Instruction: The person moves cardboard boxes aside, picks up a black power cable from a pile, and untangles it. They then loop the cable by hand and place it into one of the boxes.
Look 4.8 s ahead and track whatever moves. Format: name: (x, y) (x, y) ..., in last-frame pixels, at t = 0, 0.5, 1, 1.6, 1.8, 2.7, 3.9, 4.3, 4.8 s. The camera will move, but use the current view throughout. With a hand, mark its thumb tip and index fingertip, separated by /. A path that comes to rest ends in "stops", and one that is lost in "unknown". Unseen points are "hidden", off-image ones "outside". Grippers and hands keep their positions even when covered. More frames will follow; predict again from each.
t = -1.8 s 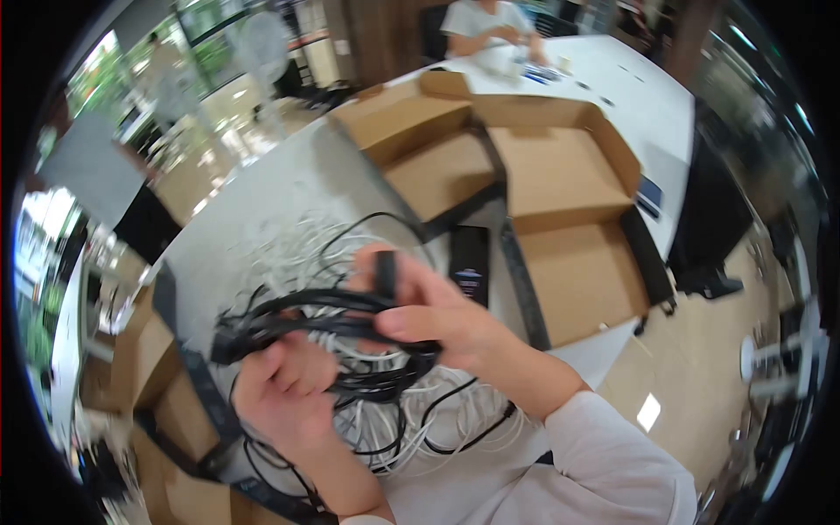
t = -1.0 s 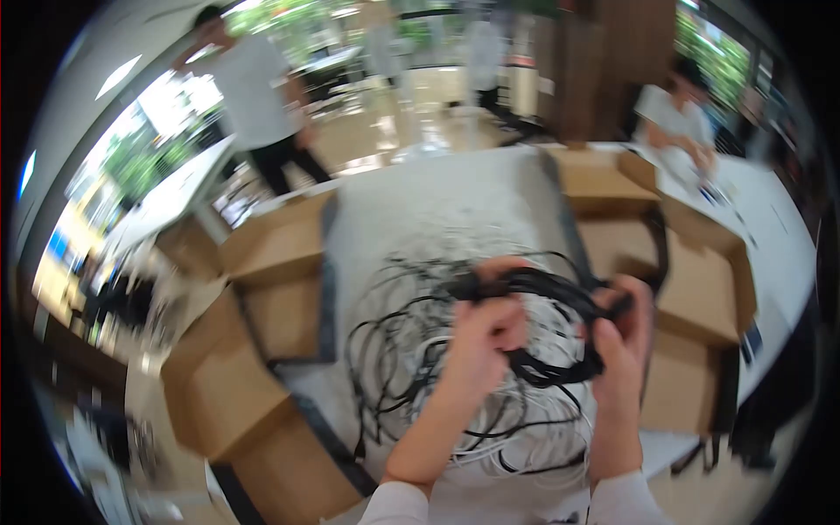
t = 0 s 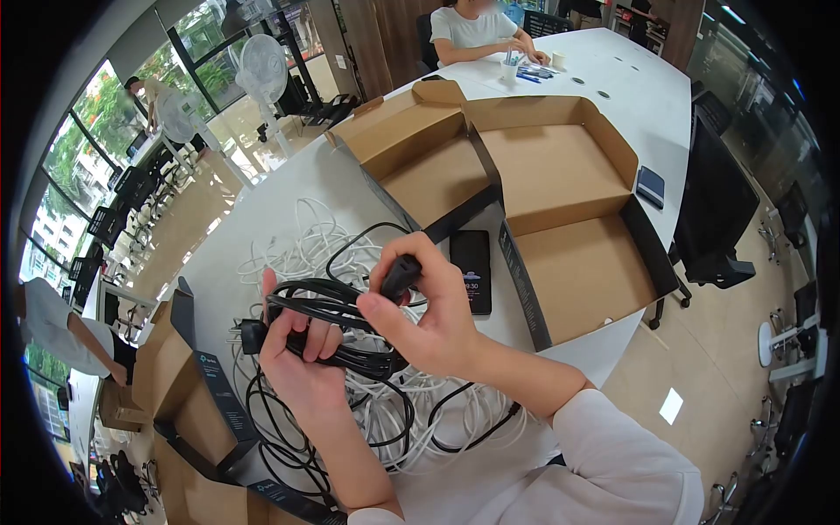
coiled black power cable: (335, 325) (328, 315) (339, 309) (346, 300) (356, 303) (402, 275) (498, 272) (602, 297) (655, 243)
left hand: (287, 314)/(268, 270) (264, 322)/(254, 274) (285, 330)/(222, 290) (331, 311)/(264, 268) (351, 321)/(267, 283) (355, 334)/(328, 289) (474, 317)/(426, 262) (595, 282)/(576, 240) (659, 228)/(649, 198)
right hand: (357, 313)/(384, 276) (359, 307)/(379, 252) (374, 274)/(394, 240) (376, 317)/(395, 251) (388, 316)/(407, 246) (466, 252)/(463, 217) (645, 312)/(646, 292) (670, 343)/(668, 338) (687, 346)/(686, 343)

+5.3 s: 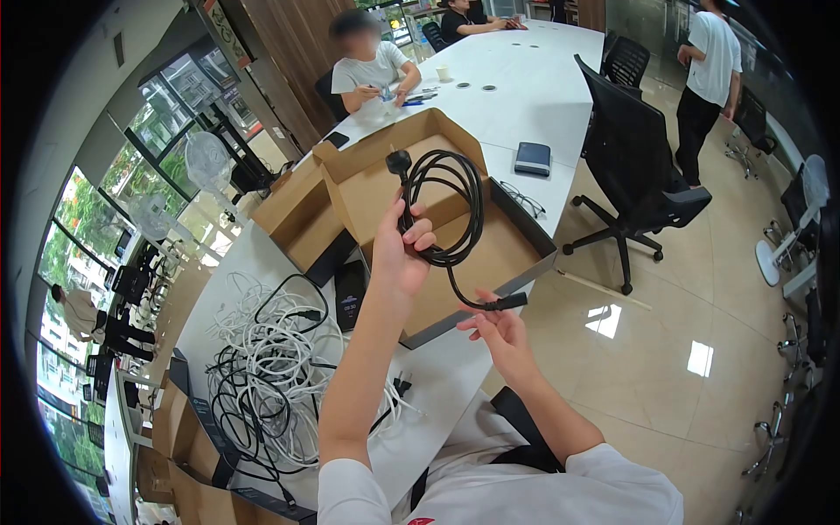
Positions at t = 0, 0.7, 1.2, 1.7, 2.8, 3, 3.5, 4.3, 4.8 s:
coiled black power cable: (442, 210) (404, 242) (409, 255) (436, 245) (464, 235) (473, 239) (477, 234) (465, 234) (463, 236)
left hand: (401, 203)/(408, 187) (353, 250)/(347, 225) (338, 268)/(339, 236) (397, 276)/(361, 241) (434, 219)/(437, 217) (450, 224)/(449, 216) (454, 237)/(444, 233) (452, 265)/(443, 236) (412, 328)/(412, 282)
right hand: (481, 317)/(473, 301) (413, 328)/(413, 312) (371, 317)/(420, 256) (431, 259)/(431, 244) (493, 251)/(478, 235) (483, 266)/(477, 231) (488, 241)/(480, 226) (482, 242)/(478, 227) (410, 243)/(399, 237)

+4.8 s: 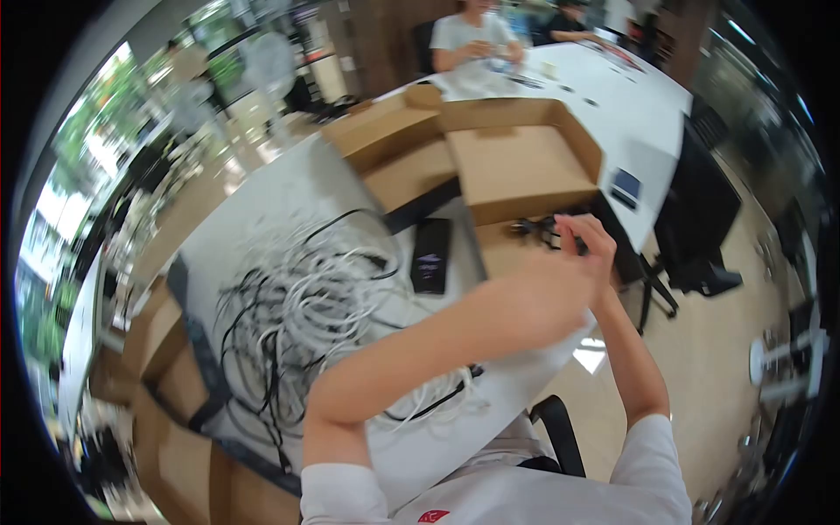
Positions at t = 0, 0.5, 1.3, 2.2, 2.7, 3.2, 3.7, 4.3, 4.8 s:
loose black power cable: (265, 341) (265, 341) (265, 341) (207, 354) (241, 317) (297, 310) (346, 362) (363, 396) (325, 393)
left hand: (573, 320)/(581, 272) (312, 336)/(307, 263) (231, 372)/(204, 367) (105, 355)/(105, 354) (172, 305)/(169, 291) (267, 370)/(265, 362) (288, 416)/(257, 388) (269, 467)/(229, 449) unknown
right hand: (565, 229)/(561, 220) (450, 302)/(439, 306) (435, 443)/(421, 446) (436, 438)/(426, 439) (440, 435)/(431, 439) (324, 339)/(320, 310) (357, 267)/(334, 230) (431, 440)/(397, 438) unknown

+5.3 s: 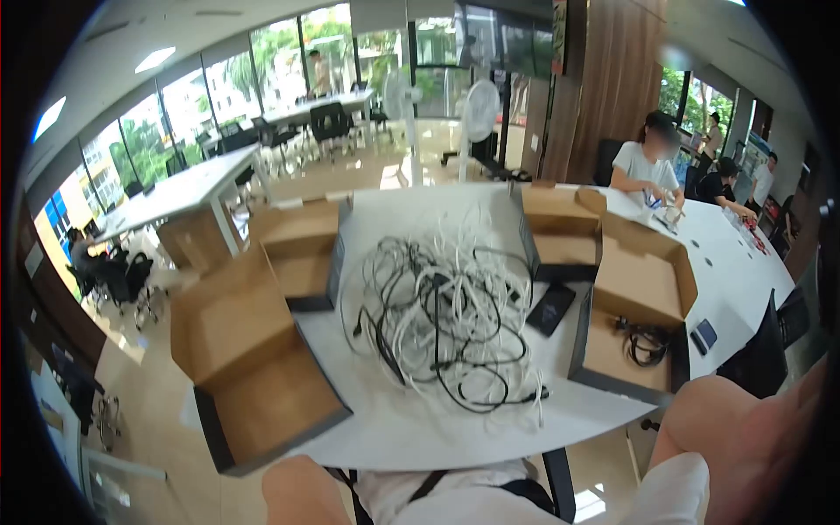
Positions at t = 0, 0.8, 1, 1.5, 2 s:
left hand: outside (213, 451)/(209, 368) (219, 460)/(209, 382) (249, 453)/(245, 386) (229, 481)/(216, 417)

